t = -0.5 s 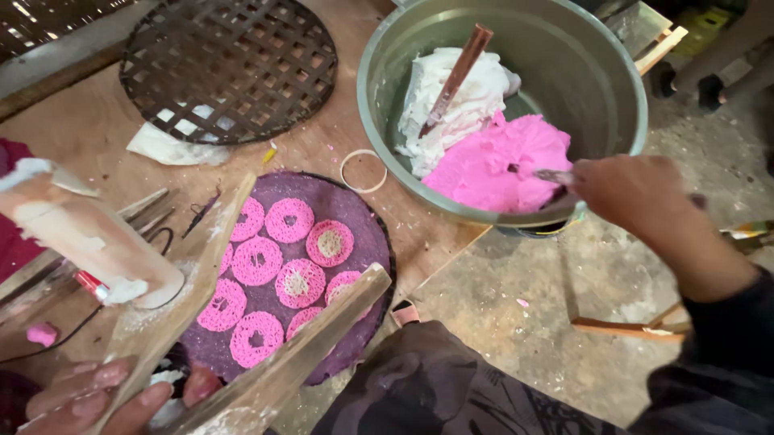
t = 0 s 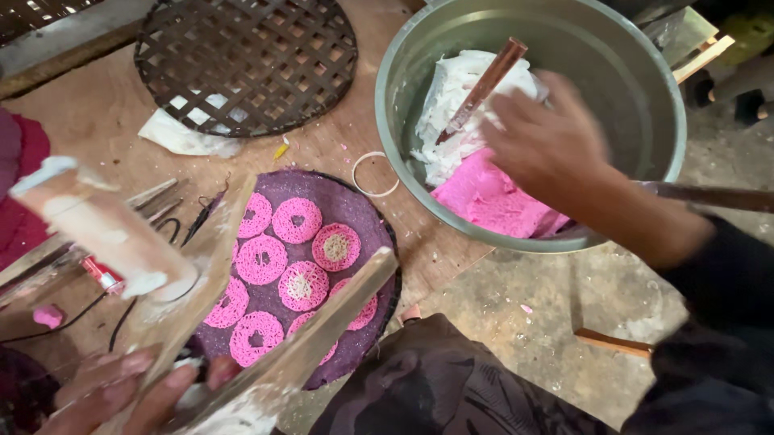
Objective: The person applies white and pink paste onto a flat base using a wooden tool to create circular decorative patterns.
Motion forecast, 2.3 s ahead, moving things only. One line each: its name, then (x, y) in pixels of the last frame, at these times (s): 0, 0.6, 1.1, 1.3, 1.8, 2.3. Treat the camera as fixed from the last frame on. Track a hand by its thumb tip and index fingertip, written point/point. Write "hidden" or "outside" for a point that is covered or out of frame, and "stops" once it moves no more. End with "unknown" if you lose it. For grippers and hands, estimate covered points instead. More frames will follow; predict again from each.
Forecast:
wooden press lever with cylindrical plunger: (169, 284) (184, 295) (205, 278) (204, 284) (205, 274) (236, 201)
wooden press bar with metal paste cup: (281, 369) (280, 382) (282, 375) (281, 380) (271, 372) (283, 294)
reddish-brown wooden spatula: (481, 89) (531, 125) (508, 179) (497, 169) (500, 153) (504, 175)
left hand: (176, 365)/(138, 346) (216, 384)/(176, 364) (263, 342)/(224, 335) (264, 349)/(223, 334) (261, 346)/(219, 316) (279, 236)/(258, 226)
right hand: (523, 152)/(505, 127) (510, 138)/(512, 138) (459, 179)/(461, 182) (479, 175)/(487, 172) (453, 150)/(457, 152) (498, 182)/(507, 184)

